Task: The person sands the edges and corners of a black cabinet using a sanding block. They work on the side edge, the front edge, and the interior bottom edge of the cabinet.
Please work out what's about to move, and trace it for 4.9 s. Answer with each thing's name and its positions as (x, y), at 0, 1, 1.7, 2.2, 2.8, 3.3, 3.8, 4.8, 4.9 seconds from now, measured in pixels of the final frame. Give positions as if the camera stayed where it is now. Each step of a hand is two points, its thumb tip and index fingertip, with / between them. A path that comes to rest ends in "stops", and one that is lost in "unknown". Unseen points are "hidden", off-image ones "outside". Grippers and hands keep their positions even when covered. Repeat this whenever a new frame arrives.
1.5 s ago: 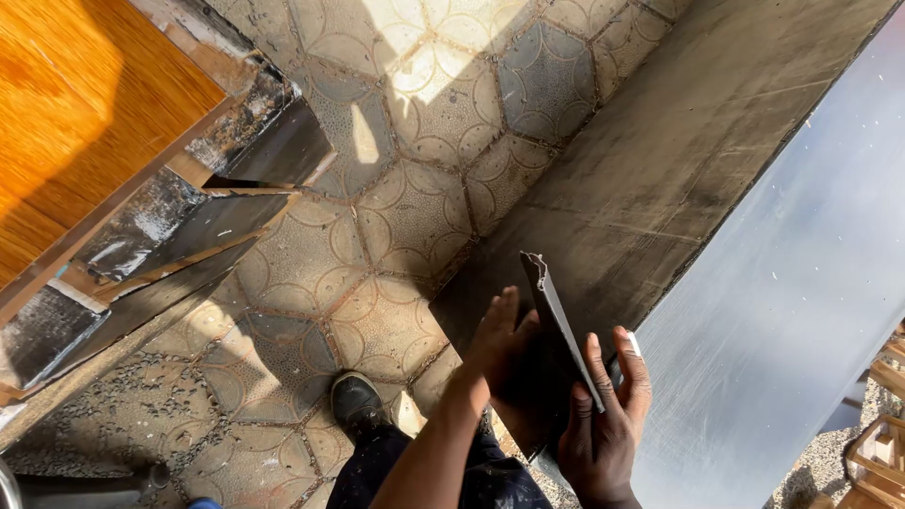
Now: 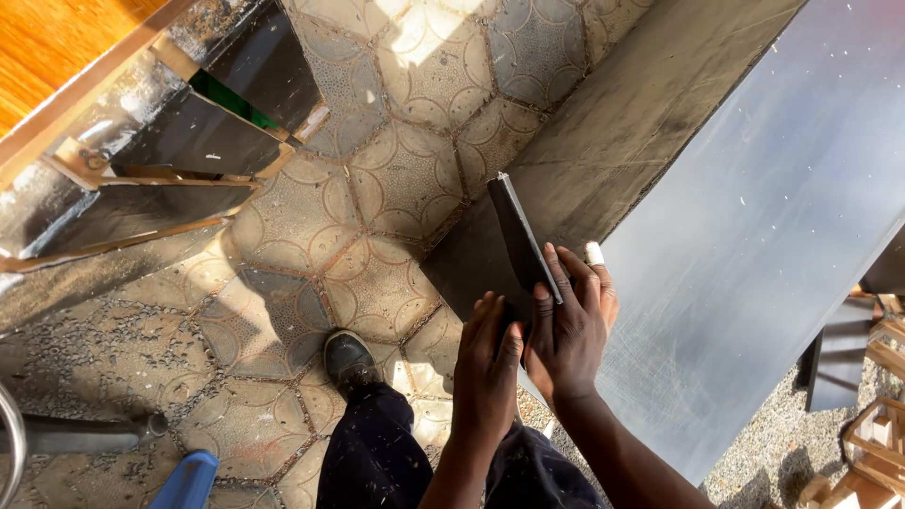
folded black sandpaper: (523, 240) (717, 440) outside outside outside outside outside outside outside
left hand: (513, 330)/(503, 298) outside/(644, 495) outside/(699, 499) outside/(684, 472) outside outside outside/(678, 508) (671, 496)/(648, 498) (663, 491)/(640, 497)
right hand: (543, 283)/(548, 248) (767, 464)/(740, 448) outside outside outside outside outside outside outside

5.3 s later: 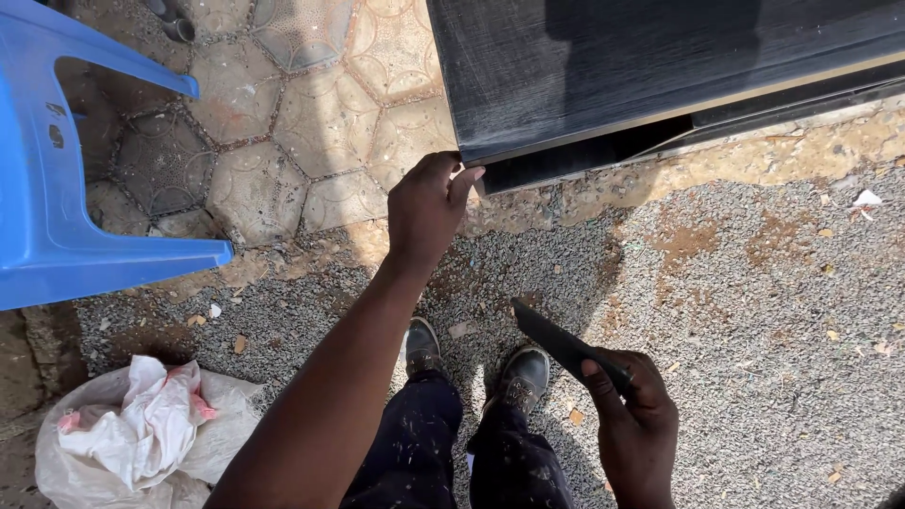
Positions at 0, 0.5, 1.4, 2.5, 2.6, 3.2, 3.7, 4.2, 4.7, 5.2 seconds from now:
folded black sandpaper: (568, 349) (553, 344) (509, 220) (498, 218) (499, 215) (470, 202) (467, 200) (476, 203) stops
left hand: (477, 168)/(462, 171) (463, 170)/(469, 166) (473, 181)/(458, 150) (469, 180)/(456, 148) (465, 184)/(456, 150) (450, 191)/(450, 142) (443, 195)/(456, 148) (449, 201)/(460, 152) stops
right hand: (587, 366)/(585, 359) (559, 362)/(574, 341) (522, 218)/(531, 201) (508, 198)/(519, 183) (496, 193)/(518, 181) (469, 175)/(488, 176) (475, 178)/(488, 181) stops

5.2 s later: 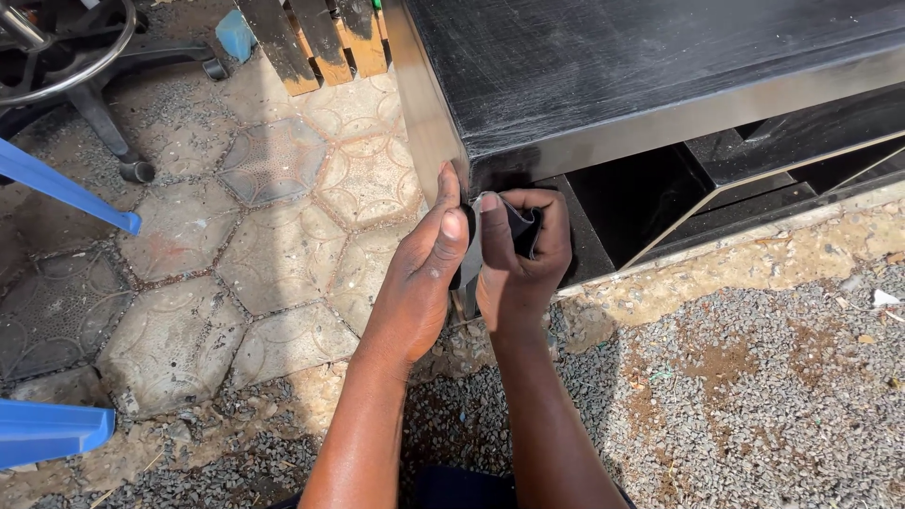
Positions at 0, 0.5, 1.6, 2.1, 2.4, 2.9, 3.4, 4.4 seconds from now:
folded black sandpaper: (489, 238) (493, 235) (491, 241) (490, 239) (489, 237) (484, 239) (499, 254) (488, 278)
left hand: (456, 215)/(450, 170) (456, 214)/(453, 170) (450, 216)/(451, 173) (447, 217)/(450, 174) (442, 215)/(446, 171) (437, 214)/(446, 171) (467, 224)/(446, 172) (459, 220)/(442, 170)
right hand: (489, 191)/(501, 203) (497, 195)/(504, 206) (478, 202)/(494, 211) (502, 194)/(514, 206) (507, 196)/(517, 211) (497, 199)/(511, 214) (496, 201)/(515, 204) (492, 254)/(497, 205)

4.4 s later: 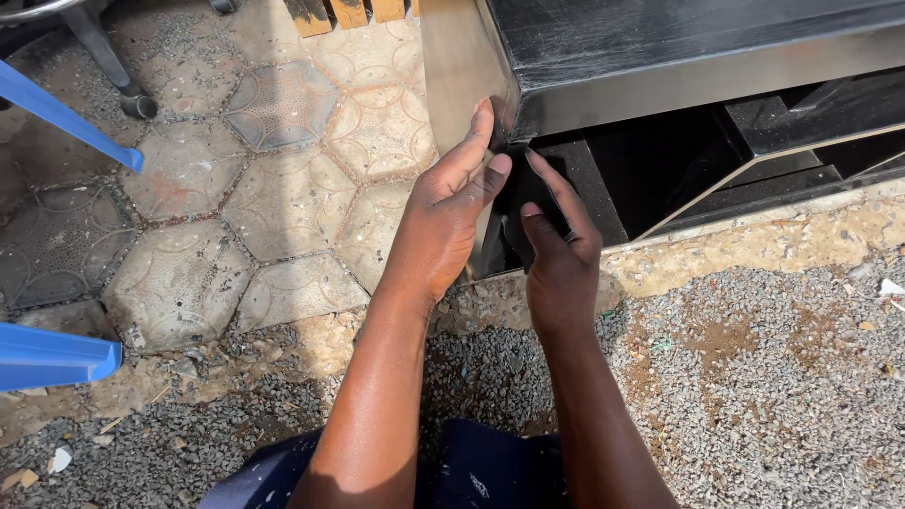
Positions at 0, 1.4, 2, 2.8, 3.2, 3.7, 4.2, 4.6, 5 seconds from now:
folded black sandpaper: (526, 226) (541, 271) (548, 286) (469, 306) (470, 302) (464, 308) (453, 317) stops
left hand: (507, 159)/(490, 105) (497, 278)/(461, 238) (471, 290)/(465, 295) (481, 234)/(484, 239) (510, 195)/(493, 201) (501, 204)/(505, 217) (494, 219)/(462, 218) (492, 205)/(478, 227) (488, 210)/(480, 231)
right hand: (532, 201)/(543, 149) (562, 259)/(552, 237) (568, 279)/(558, 263) (481, 289)/(486, 279) (473, 290)/(478, 281) (465, 288)/(468, 279) (456, 288)/(460, 281) (462, 289)/(467, 283) (467, 293)/(473, 288)

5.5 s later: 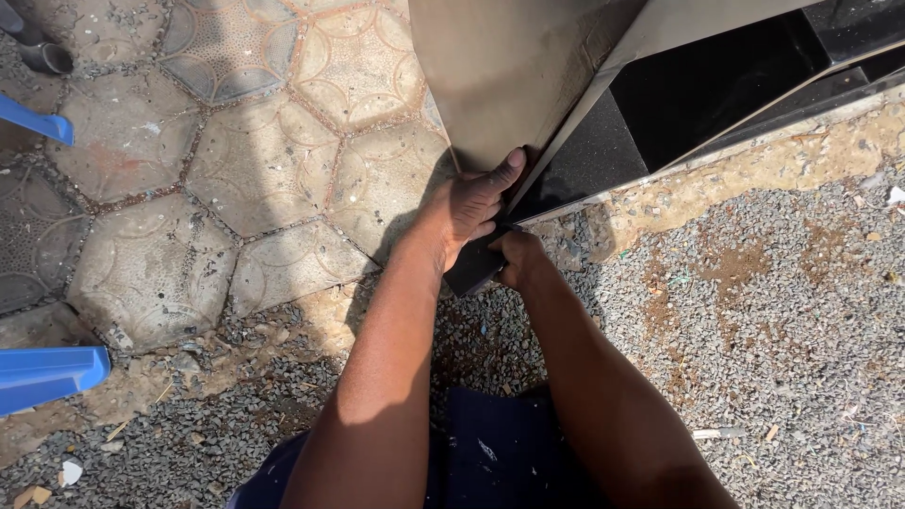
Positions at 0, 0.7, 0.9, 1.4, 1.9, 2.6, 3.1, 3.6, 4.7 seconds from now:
folded black sandpaper: (477, 264) (479, 263) (475, 261) (499, 258) (524, 210) (521, 212) (535, 224) (615, 158) (550, 261)
left hand: (530, 146)/(511, 172) (532, 151)/(519, 171) (534, 149)/(510, 172) (534, 148)/(508, 154) (553, 144)/(510, 148) (529, 143)/(494, 150) (508, 135)/(524, 171) (540, 92)/(528, 137) (531, 192)/(505, 205)
right hand: (482, 240)/(487, 231) (490, 238)/(495, 230) (492, 237)/(493, 228) (495, 231)/(504, 209) (516, 214)/(539, 188) (511, 219)/(538, 214) (551, 214)/(539, 191) (614, 150)/(631, 82) (566, 234)/(563, 238)

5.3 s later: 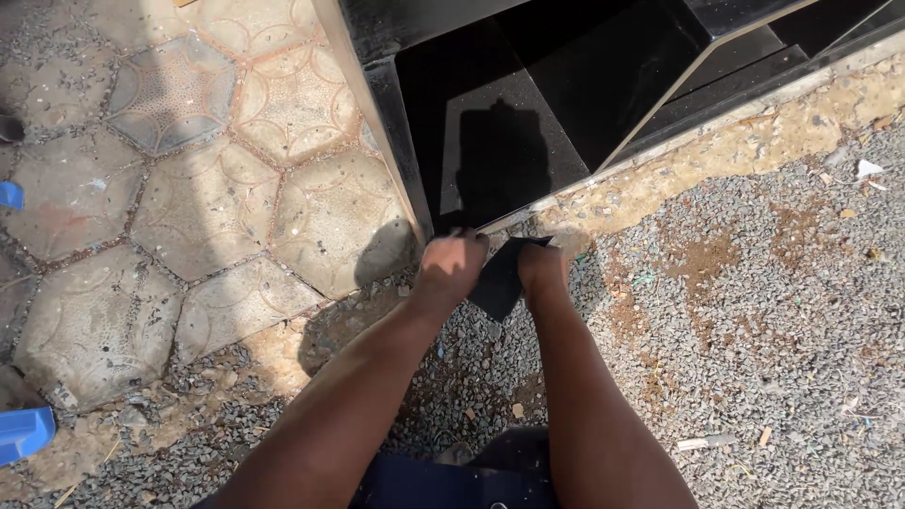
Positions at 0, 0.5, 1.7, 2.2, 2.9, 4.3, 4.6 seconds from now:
folded black sandpaper: (505, 276) (488, 259) (539, 207) (557, 203) (452, 259) (508, 295) (519, 295)
left hand: (480, 251)/(474, 258) (482, 212)/(453, 205) (503, 182)/(463, 192) (513, 183)/(467, 191) (502, 182)/(462, 194) (475, 235)/(462, 199) (460, 236)/(465, 198)
right hand: (526, 255)/(525, 262) (496, 255)/(502, 243) (530, 208)/(536, 193) (568, 193)/(571, 180) (472, 255)/(466, 236) (510, 268)/(506, 273) (512, 267)/(508, 277)

